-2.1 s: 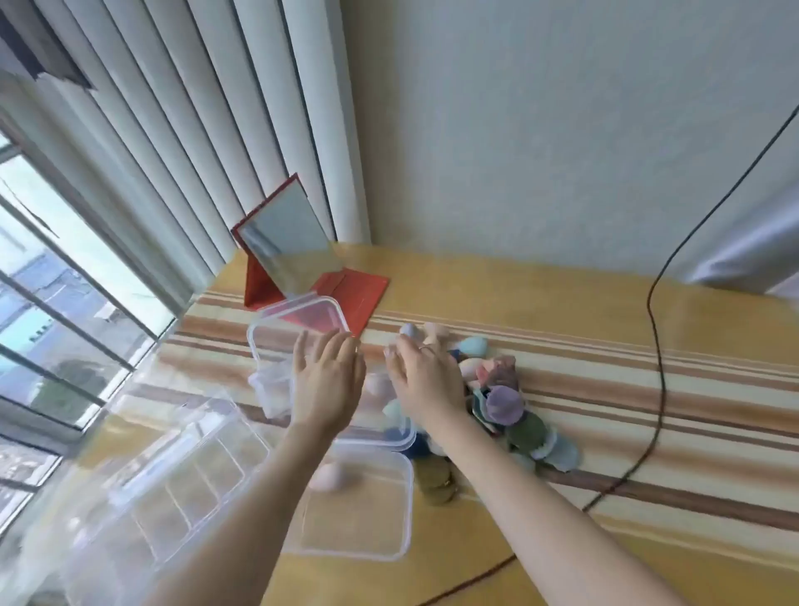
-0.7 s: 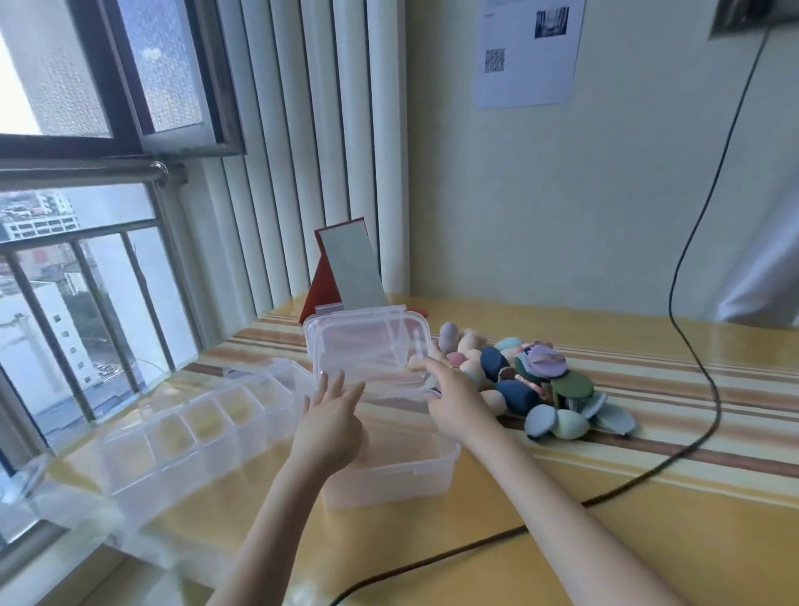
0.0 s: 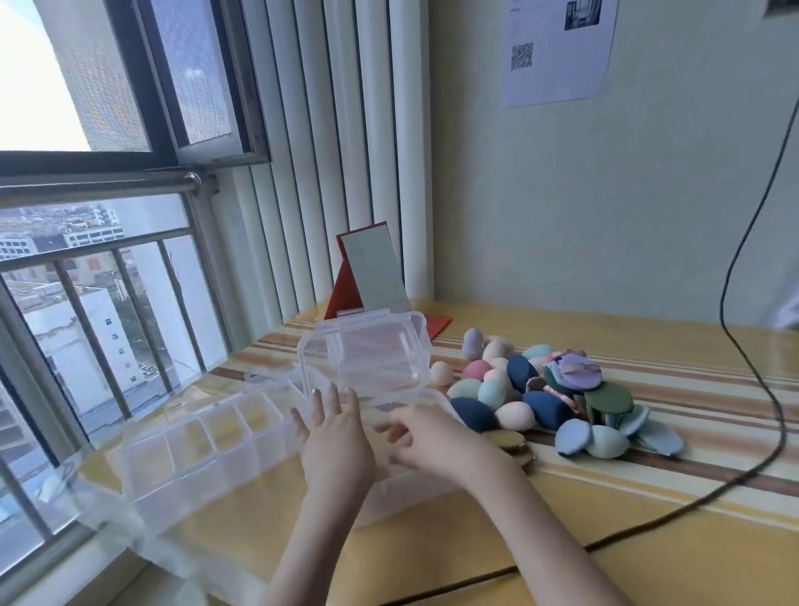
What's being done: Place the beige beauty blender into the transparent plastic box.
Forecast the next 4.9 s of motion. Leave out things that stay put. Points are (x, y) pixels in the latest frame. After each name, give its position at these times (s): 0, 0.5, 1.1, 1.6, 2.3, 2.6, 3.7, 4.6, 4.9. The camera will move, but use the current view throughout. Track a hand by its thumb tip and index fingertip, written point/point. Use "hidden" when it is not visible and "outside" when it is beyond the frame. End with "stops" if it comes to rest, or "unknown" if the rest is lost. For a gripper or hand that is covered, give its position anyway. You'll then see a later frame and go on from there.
beige beauty blender: hidden (394, 393) (386, 371) (403, 374) (342, 363) (311, 422) (328, 437) (325, 428) hidden
beige beauty blender: (514, 416) (514, 416) (510, 414) (443, 372) (388, 365) (345, 429) (355, 439) stops
left hand: (345, 434)/(339, 370) (369, 380)/(377, 368) (414, 367)/(394, 360) (427, 374)/(426, 380) (364, 354)/(365, 369) (328, 400)/(326, 410) (338, 442)/(350, 385) (342, 440)/(341, 427) (349, 470)/(334, 437)
right hand: (385, 451)/(367, 423) (384, 395)/(398, 383) (502, 407)/(506, 381) (459, 349)/(449, 356) (393, 368)/(399, 350) (348, 437)/(341, 410) (332, 417)/(339, 414) (372, 454)/(361, 422) (367, 463)/(357, 422)

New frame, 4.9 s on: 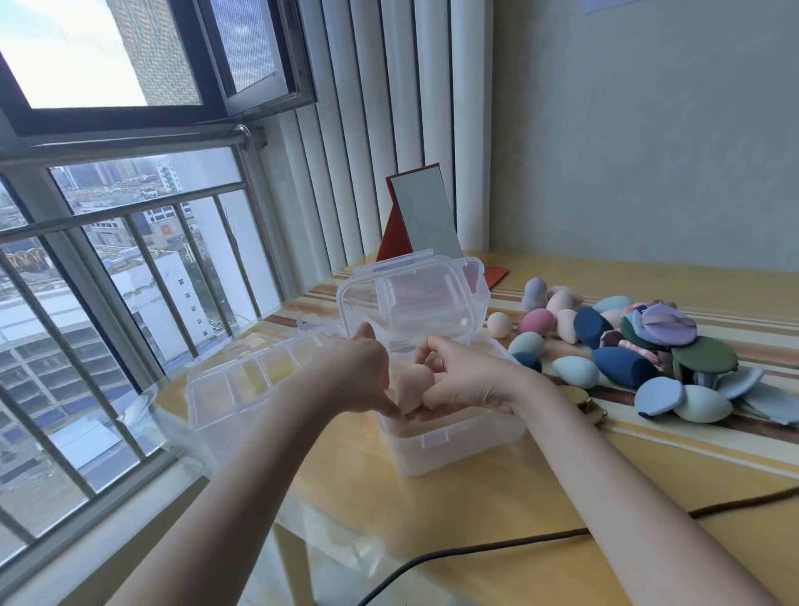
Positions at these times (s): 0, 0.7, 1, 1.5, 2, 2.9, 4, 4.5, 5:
beige beauty blender: (413, 385) (423, 373) (420, 378) (417, 353) (406, 411) (396, 414) (389, 410) (394, 413) (407, 380)
beige beauty blender: hidden (402, 413) (405, 410) (393, 384) (392, 384) hidden hidden hidden (393, 393)
left hand: (402, 416)/(386, 383) (414, 421)/(402, 389) (414, 426)/(397, 384) (396, 387)/(378, 372) (393, 374)/(378, 379) (419, 392)/(409, 377) (414, 402)/(373, 327) (413, 406)/(391, 344) (407, 408)/(400, 373)
right hand: (421, 409)/(410, 368) (414, 397)/(407, 365) (413, 400)/(408, 366) (402, 357)/(423, 336) (412, 431)/(399, 402) (404, 422)/(398, 408) (379, 366)/(366, 369) (371, 378)/(367, 376) (424, 365)/(434, 360)

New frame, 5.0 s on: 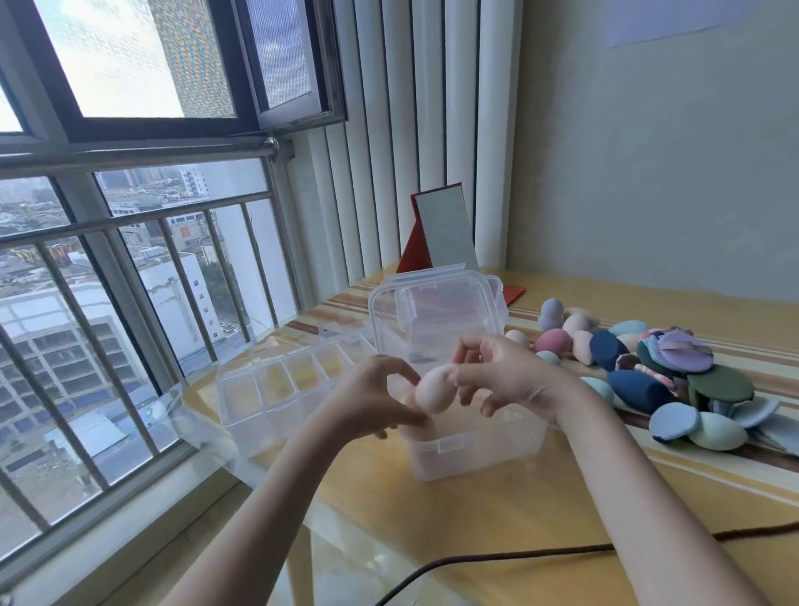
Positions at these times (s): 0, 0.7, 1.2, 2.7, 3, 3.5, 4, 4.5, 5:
beige beauty blender: hidden hidden (427, 396) (418, 393) (401, 396) hidden hidden hidden (412, 406)
beige beauty blender: (436, 390) (433, 446) (435, 451) (435, 451) (435, 451) (435, 451) (437, 449) (427, 450) (425, 456)
beige beauty blender: (413, 402) (414, 422) (415, 417) (414, 420) (418, 423) (427, 424) (415, 421) (410, 427) (416, 430)
left hand: (426, 418)/(420, 384) (423, 413)/(418, 404) (417, 387)/(422, 392) (409, 401)/(409, 397) (417, 404)/(421, 398) (436, 420)/(430, 407) (417, 425)/(427, 403) (427, 426)/(419, 410) (421, 418)/(424, 397)
right hand: (445, 377)/(455, 373) (448, 440)/(430, 431) (451, 397)/(452, 389) (447, 393)/(425, 383) (448, 397)/(407, 391) (441, 412)/(414, 400) (432, 432)/(416, 419) (425, 437)/(432, 434) (441, 418)/(435, 415)

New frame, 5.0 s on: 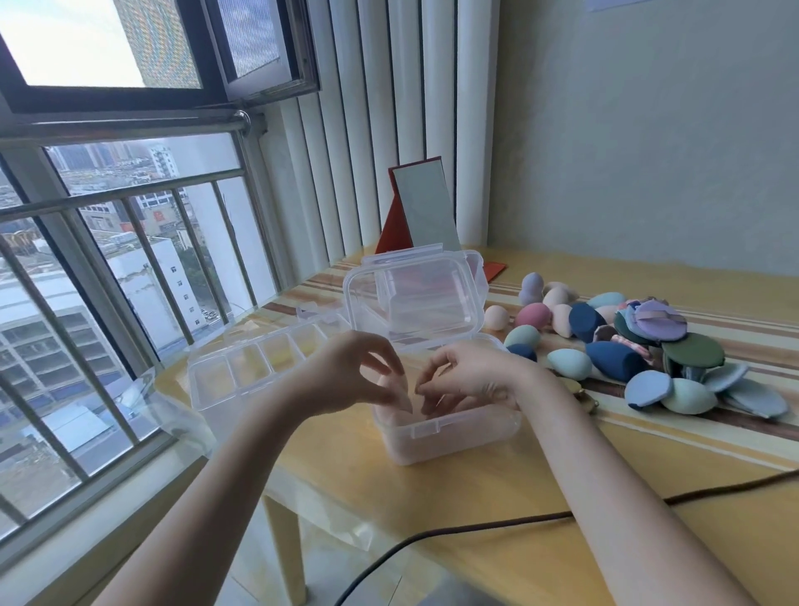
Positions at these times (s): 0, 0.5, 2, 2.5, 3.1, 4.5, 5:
beige beauty blender: (392, 384) (381, 391) (457, 379) stops
bunch of pale beige beauty blenders: (558, 300) (558, 300) (554, 297) (547, 294) (583, 282) (580, 285) (546, 274)
left hand: (400, 395)/(403, 373) (380, 368)/(392, 366) (572, 356)/(583, 330) (577, 351)/(582, 342) (593, 310)/(565, 290) (589, 344)/(550, 323) unknown
right hand: (420, 394)/(415, 392) (427, 402)/(382, 374) (545, 289)/(560, 270) (533, 297)/(544, 295) (580, 256)/(566, 270) (579, 258)/(565, 271) unknown

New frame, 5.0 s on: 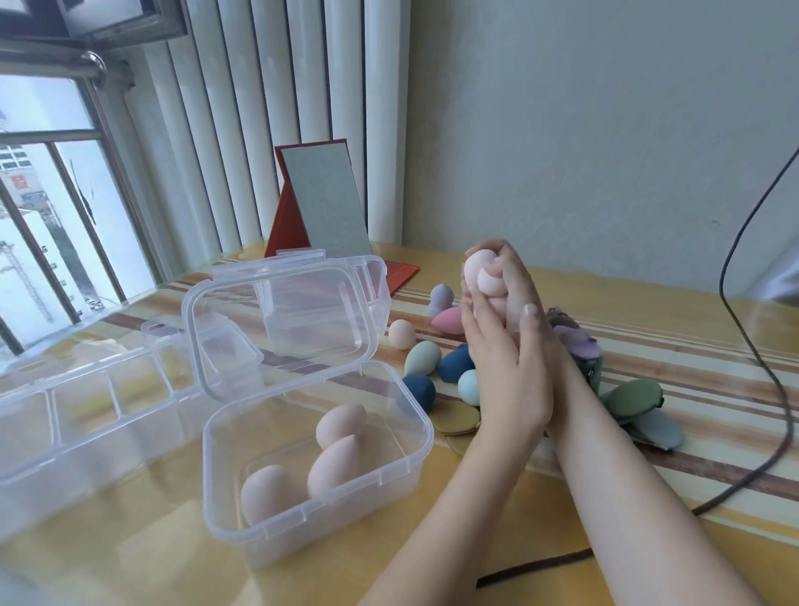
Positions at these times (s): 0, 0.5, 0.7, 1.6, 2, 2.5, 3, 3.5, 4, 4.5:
beige beauty blender: (268, 495) (268, 495) (268, 495) (260, 492) (261, 477) (247, 444) (262, 463) (293, 476) hidden hidden
beige beauty blender: (333, 467) (333, 467) (333, 467) (333, 467) (333, 467) (333, 467) (333, 467) (399, 487) (284, 497) (265, 499)
bunch of pale beige beauty blenders: (451, 298) (370, 287) (157, 334) outside stops

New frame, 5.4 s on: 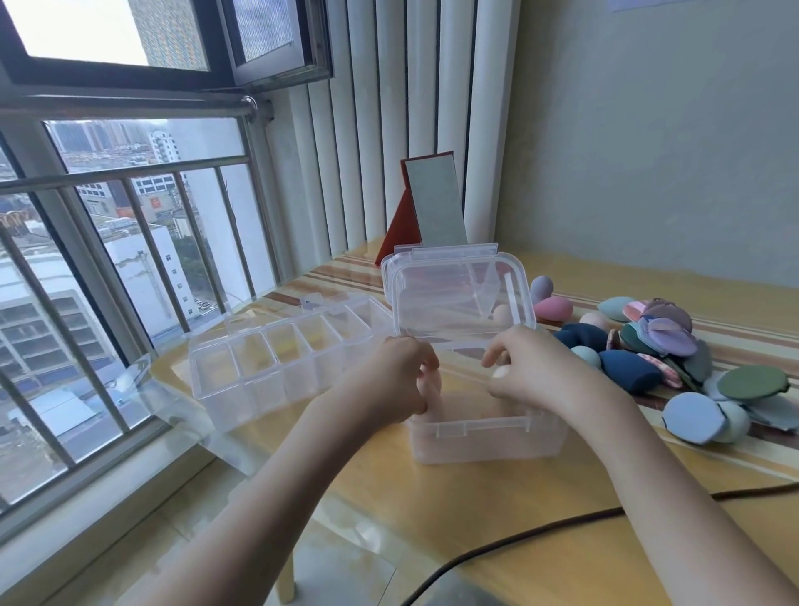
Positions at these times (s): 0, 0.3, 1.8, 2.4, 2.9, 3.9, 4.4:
beige beauty blender: (503, 379) (489, 423) (435, 431) (430, 425) stops
left hand: (423, 386)/(440, 356) (430, 388)/(441, 360) (420, 383)/(434, 376) (400, 371)/(436, 365) (395, 377)/(435, 366) (406, 367)/(433, 357) (350, 400)/(353, 373)
right hand: (496, 377)/(478, 359) (471, 419)/(464, 408) (442, 424)/(428, 423) (443, 422)/(428, 410) (450, 410)/(436, 399) (468, 366)/(445, 362) (459, 324)/(435, 334)

